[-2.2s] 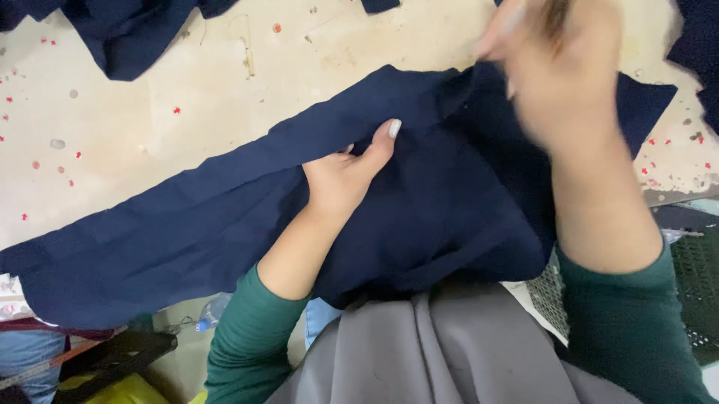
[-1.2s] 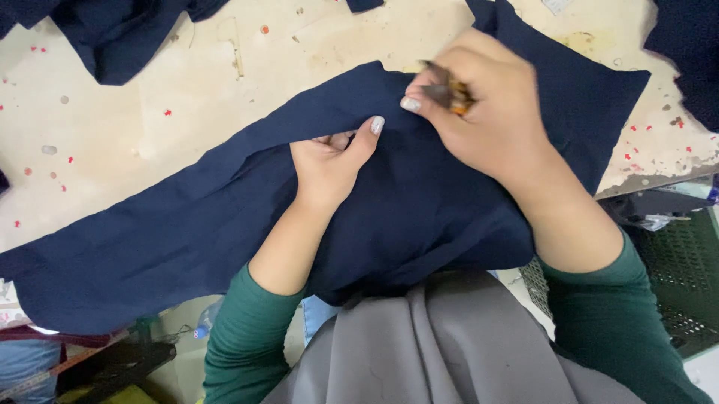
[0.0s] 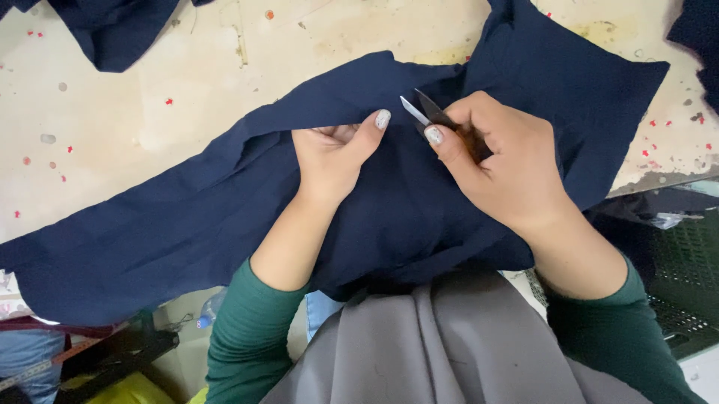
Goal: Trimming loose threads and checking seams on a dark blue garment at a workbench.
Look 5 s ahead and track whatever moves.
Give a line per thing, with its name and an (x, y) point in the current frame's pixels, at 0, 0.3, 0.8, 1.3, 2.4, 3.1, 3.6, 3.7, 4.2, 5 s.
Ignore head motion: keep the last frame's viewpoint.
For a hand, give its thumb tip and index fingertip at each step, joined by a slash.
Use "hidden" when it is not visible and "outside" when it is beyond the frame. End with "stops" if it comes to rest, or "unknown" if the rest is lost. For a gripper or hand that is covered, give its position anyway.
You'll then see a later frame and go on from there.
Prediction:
orange-handled thread snips: (444, 121) (446, 116) (419, 82) hidden (469, 105) (464, 118) (546, 54) (501, 98) (539, 72) (464, 118)
left hand: (382, 113)/(370, 125) (384, 115)/(377, 100) (392, 115)/(388, 98) (387, 116)/(380, 114) (389, 116)/(355, 150) (389, 115)/(334, 158) (388, 116)/(334, 165) (391, 116)/(337, 164) (391, 119)/(350, 152) (389, 125)/(345, 156)
right hand: (438, 127)/(449, 137) (439, 121)/(451, 135) (402, 81)/(425, 82) unknown

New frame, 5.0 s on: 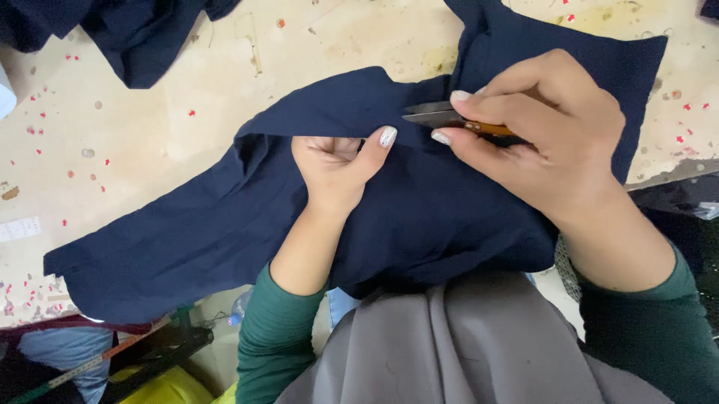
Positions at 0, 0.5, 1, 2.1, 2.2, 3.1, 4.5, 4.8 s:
orange-handled thread snips: (463, 119) (478, 106) (538, 74) (444, 124) (467, 112) (457, 110) (498, 132) (536, 63)
left hand: (392, 128)/(350, 162) (393, 131)/(371, 144) (394, 123)/(362, 152) (380, 128)/(380, 105) (382, 128)/(377, 107) (389, 127)/(394, 123) (382, 119)/(380, 131) (383, 126)/(380, 147)
right hand: (436, 120)/(462, 107) (453, 104)/(470, 82) (481, 47)/(500, 45) (423, 120)/(437, 108) (441, 115)/(453, 90) (417, 103)/(426, 104) (432, 144)/(420, 120) (535, 79)/(534, 40)

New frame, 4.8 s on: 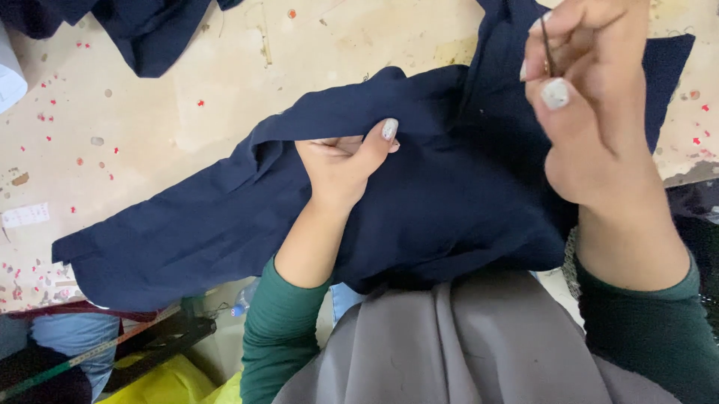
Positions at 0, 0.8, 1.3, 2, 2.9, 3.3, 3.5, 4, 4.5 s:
orange-handled thread snips: (550, 58) (432, 149) (545, 42) (459, 206) (443, 118) (444, 121) (441, 123) (459, 130) (478, 139)
left hand: (392, 121)/(389, 141) (394, 126)/(390, 130) (396, 128)/(396, 130) (375, 125)/(383, 151) (377, 132)/(369, 140) (377, 132)/(368, 128) (380, 133)/(377, 125) (383, 131)/(377, 127) (386, 119)/(383, 112)
right hand: (550, 75)/(549, 35) (429, 97)/(412, 102) (434, 79)/(447, 50) (437, 140)/(408, 147) (432, 130)/(456, 115) (427, 126)/(452, 115) (423, 127)/(448, 117) (498, 72)/(515, 44) (421, 92)/(424, 95)

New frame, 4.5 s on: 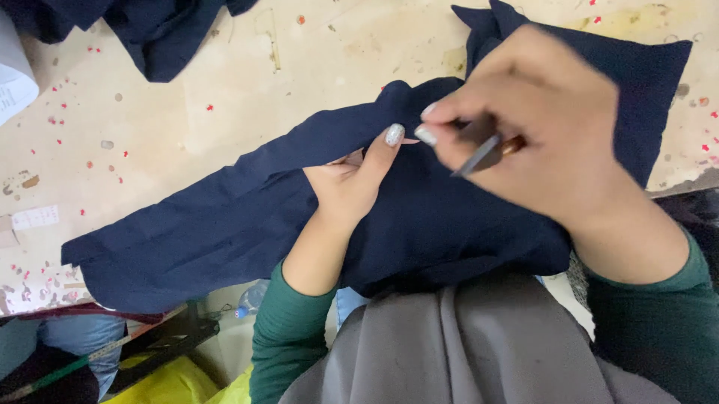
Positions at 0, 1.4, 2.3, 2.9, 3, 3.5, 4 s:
orange-handled thread snips: (489, 149) (484, 109) (497, 122) (509, 126) (507, 128) (494, 130) (499, 126)
left hand: (396, 128)/(393, 121) (365, 133)/(339, 167) (384, 161)/(373, 147) (381, 165)/(364, 154) (379, 165)/(362, 142) (385, 161)/(368, 151) (382, 163)/(360, 159)
right hand: (433, 102)/(435, 106) (419, 137)/(427, 108) (421, 134)/(432, 129) (429, 134)/(434, 141) (422, 139)/(430, 145) (419, 136)/(426, 143) (423, 134)/(433, 144)

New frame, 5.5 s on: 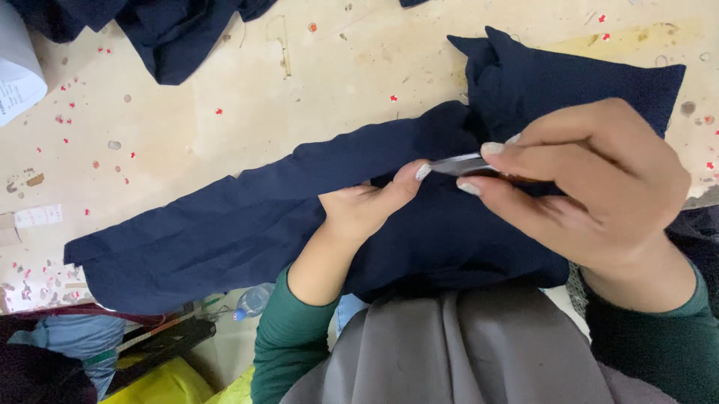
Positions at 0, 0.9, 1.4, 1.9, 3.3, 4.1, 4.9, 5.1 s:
orange-handled thread snips: (485, 167) (489, 157) (498, 112) (488, 126) (506, 117) (486, 120) (536, 134) (494, 153)
left hand: (422, 166)/(403, 148) (430, 169)/(408, 147) (418, 163)/(398, 141) (397, 161)/(391, 170) (411, 168)/(405, 149) (413, 167)/(406, 139) (409, 144)/(387, 119) (415, 145)/(400, 123)
right hand: (464, 177)/(496, 152) (468, 167)/(496, 129) (440, 115)/(454, 120) (423, 153)/(443, 155) (449, 118)/(439, 126) (457, 138)/(434, 129) (452, 133)/(462, 121) (439, 136)/(440, 133)

